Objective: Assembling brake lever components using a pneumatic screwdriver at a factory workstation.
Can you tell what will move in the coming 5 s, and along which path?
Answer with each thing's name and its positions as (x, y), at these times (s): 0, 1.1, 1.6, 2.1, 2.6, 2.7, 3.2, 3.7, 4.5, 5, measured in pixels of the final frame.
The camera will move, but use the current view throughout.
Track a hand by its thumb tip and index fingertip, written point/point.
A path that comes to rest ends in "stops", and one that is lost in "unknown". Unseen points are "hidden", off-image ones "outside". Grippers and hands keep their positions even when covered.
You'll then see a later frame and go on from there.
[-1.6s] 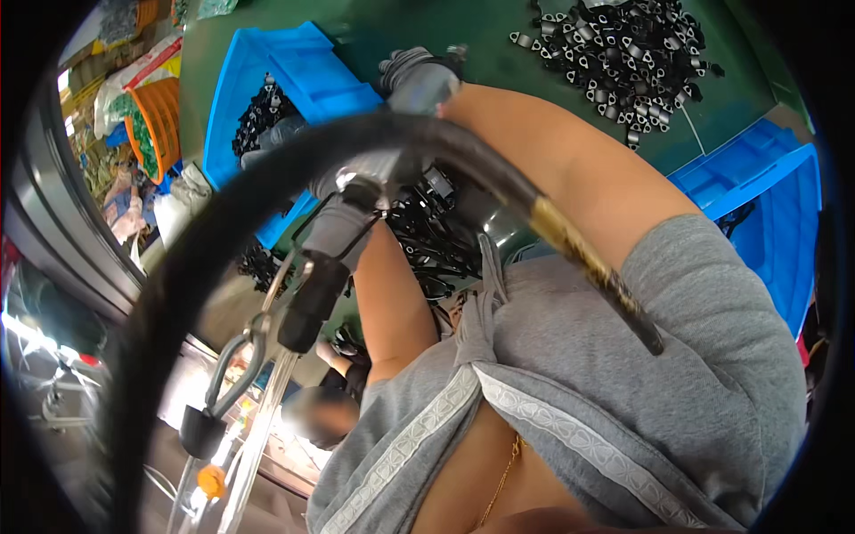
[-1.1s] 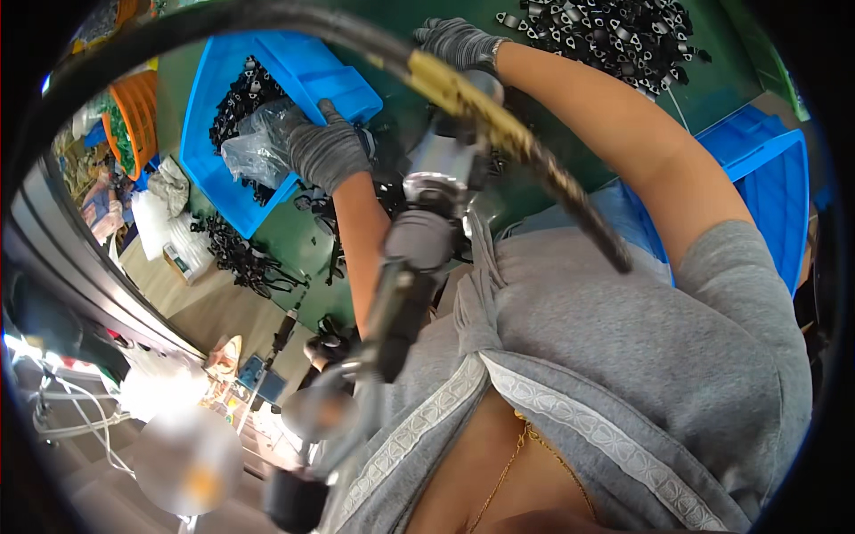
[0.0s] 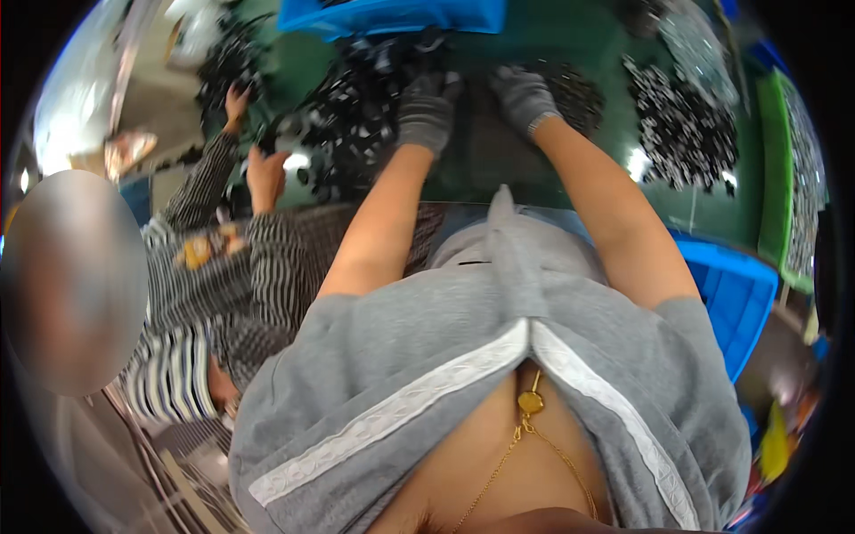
bunch of small dark screws: (568, 96) (547, 92) (544, 89) (540, 86) (543, 86) (537, 85) (537, 81) (543, 88) (535, 89) (341, 54)
left hand: (444, 99)/(454, 79) (563, 144)/(528, 82) (604, 107)/(594, 73) (560, 139)/(538, 86) (563, 133)/(543, 88) (561, 126)/(540, 82) (561, 126)/(530, 85) (561, 111)/(523, 77) (535, 118)/(518, 90) (534, 133)/(514, 94)
right hand: (500, 101)/(490, 78) (559, 109)/(593, 77) (543, 118)/(547, 102) (540, 112)/(547, 83) (549, 99)/(543, 82) (546, 98)/(542, 82) (536, 100)/(529, 71) (545, 69)/(543, 65) (548, 42)/(539, 47) (334, 30)/(339, 37)

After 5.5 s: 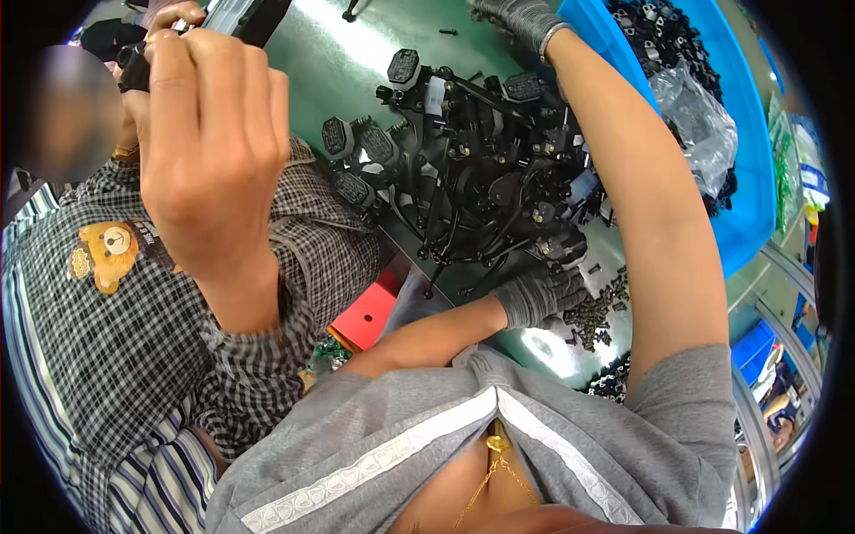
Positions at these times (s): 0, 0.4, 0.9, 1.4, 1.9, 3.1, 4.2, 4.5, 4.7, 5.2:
bunch of small dark screws: (492, 16) (495, 36) (512, 53) stops
left hand: (199, 66)/(209, 76) (212, 68)/(213, 52) (553, 309)/(577, 282) (550, 320)/(583, 281) (596, 317)/(617, 283) (610, 275)/(612, 254) (570, 317)/(598, 287) (577, 321)/(606, 298) (565, 305)/(584, 277) (575, 319)/(607, 272)
right hand: (478, 5)/outside (476, 9)/(485, 11) outside (581, 348)/(618, 343) (564, 293)/(589, 267) (590, 281)/(602, 267) (512, 38)/(514, 35) (539, 15)/(538, 12) (597, 126)/(602, 114) (633, 257)/(655, 243)

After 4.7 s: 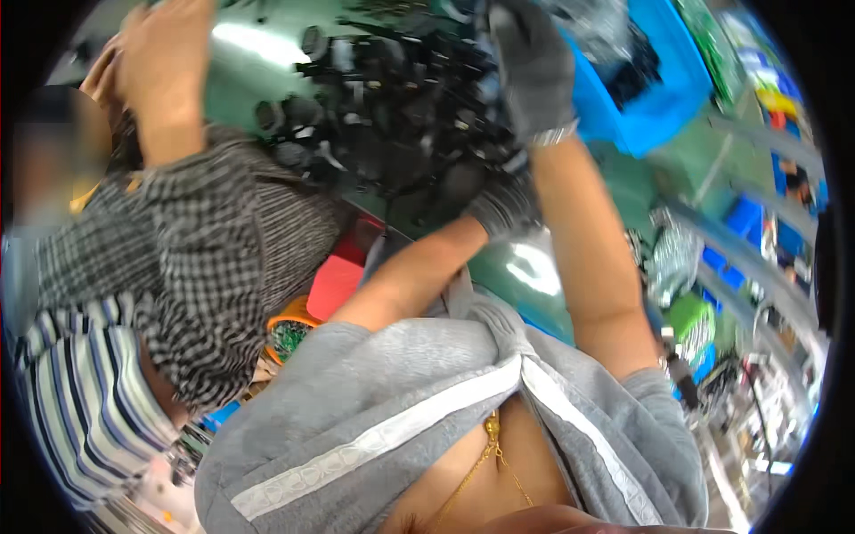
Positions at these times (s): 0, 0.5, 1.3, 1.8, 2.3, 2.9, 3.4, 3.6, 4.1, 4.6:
left hand: (535, 222)/(548, 190) (549, 232)/(566, 175) (571, 205)/(584, 180) (592, 190)/(580, 159) (534, 214)/(547, 183) (535, 216)/(550, 178) (535, 217)/(543, 185) (538, 217)/(547, 185) (536, 218)/(551, 188) (528, 209)/(548, 185)
right hand: (488, 23)/(493, 13) (591, 156)/(610, 138) (531, 237)/(596, 222) (538, 178)/(569, 153) (536, 185)/(542, 162) (553, 174)/(561, 162) (473, 16)/(471, 13) outside outside (538, 204)/(594, 185)

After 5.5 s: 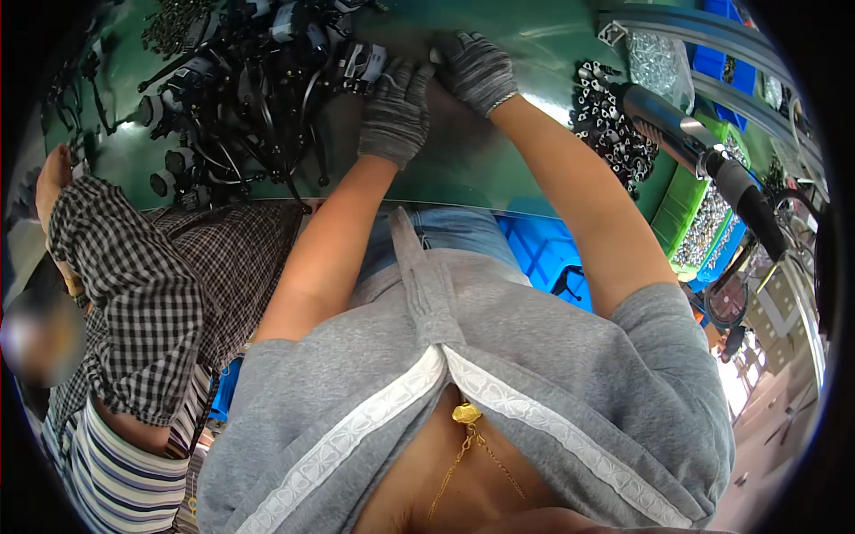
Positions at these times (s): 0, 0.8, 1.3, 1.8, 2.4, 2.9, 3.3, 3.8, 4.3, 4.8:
left hand: (420, 96)/(427, 64) (420, 97)/(425, 70) (446, 107)/(443, 80) (430, 108)/(434, 77) (425, 109)/(431, 72) (424, 104)/(424, 73) (433, 103)/(431, 72) (434, 113)/(427, 96) (430, 113)/(429, 80) (434, 98)/(434, 59)
right hand: (432, 62)/(436, 44) (490, 32)/(493, 33) outside (452, 63)/(461, 28) (462, 82)/(469, 65) (473, 72)/(472, 62) outside outside (448, 19)/outside (459, 37)/(458, 29)

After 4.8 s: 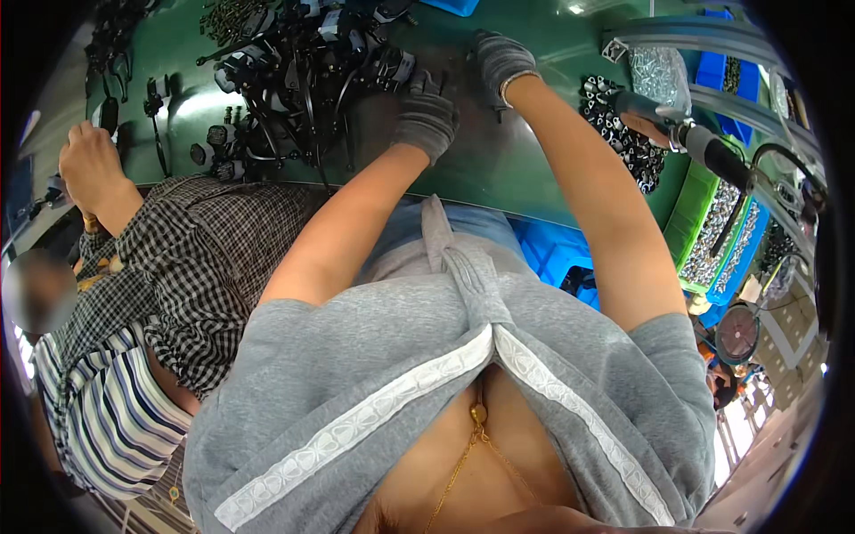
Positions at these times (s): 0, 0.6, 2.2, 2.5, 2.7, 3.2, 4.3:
left hand: (455, 104)/(457, 69) (457, 82)/(455, 53) (517, 143)/(513, 129) (465, 130)/(471, 105) (382, 133)/(370, 106) (333, 152)/(327, 136) (576, 184)/(603, 149)
right hand: (481, 50)/(480, 43) (537, 78)/(528, 75) (524, 116)/(505, 118) (461, 83)/(440, 75) (361, 30)/(349, 37) (348, 42)/(335, 51) (550, 342)/(549, 332)

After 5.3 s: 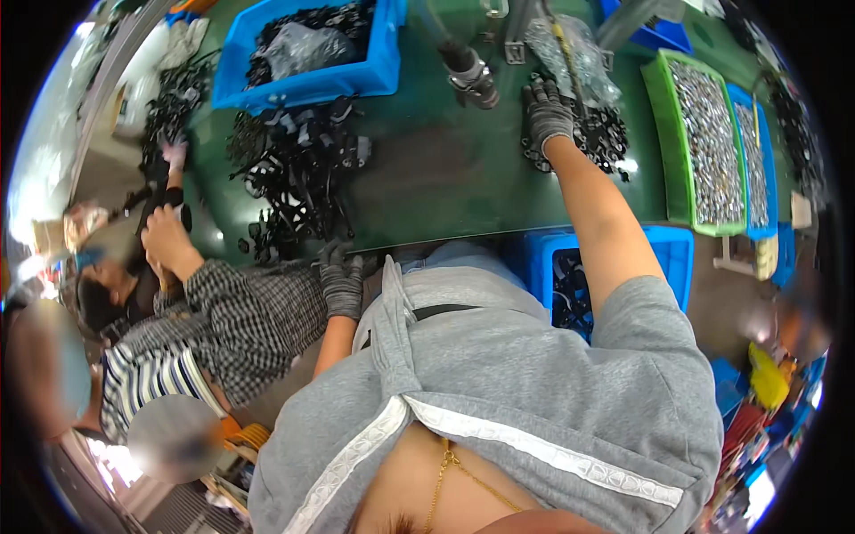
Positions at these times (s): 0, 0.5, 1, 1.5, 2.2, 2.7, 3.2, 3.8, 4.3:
black brake lever assembly: hidden hidden hidden hidden (651, 267) (428, 144) (390, 114) (393, 93) hidden
black brake lever assembly: hidden hidden (620, 293) (620, 297) (691, 355) (458, 186) (457, 169) (457, 169) hidden
left hand: (352, 257)/(346, 243) (405, 194)/(400, 178) (439, 217)/(428, 176) (441, 220)/(427, 173) (444, 205)/(435, 175) (421, 151)/(432, 140) (393, 120)/(388, 117) (466, 182)/(459, 154) (433, 216)/(426, 203)
right hand: (530, 109)/(524, 85) (540, 147)/(538, 132) (618, 298)/(634, 288) (605, 302)/(608, 298) (674, 340)/(676, 330) (476, 208)/(473, 191) (481, 218)/(472, 204) (487, 216)/(480, 190) (480, 193)/(488, 167)

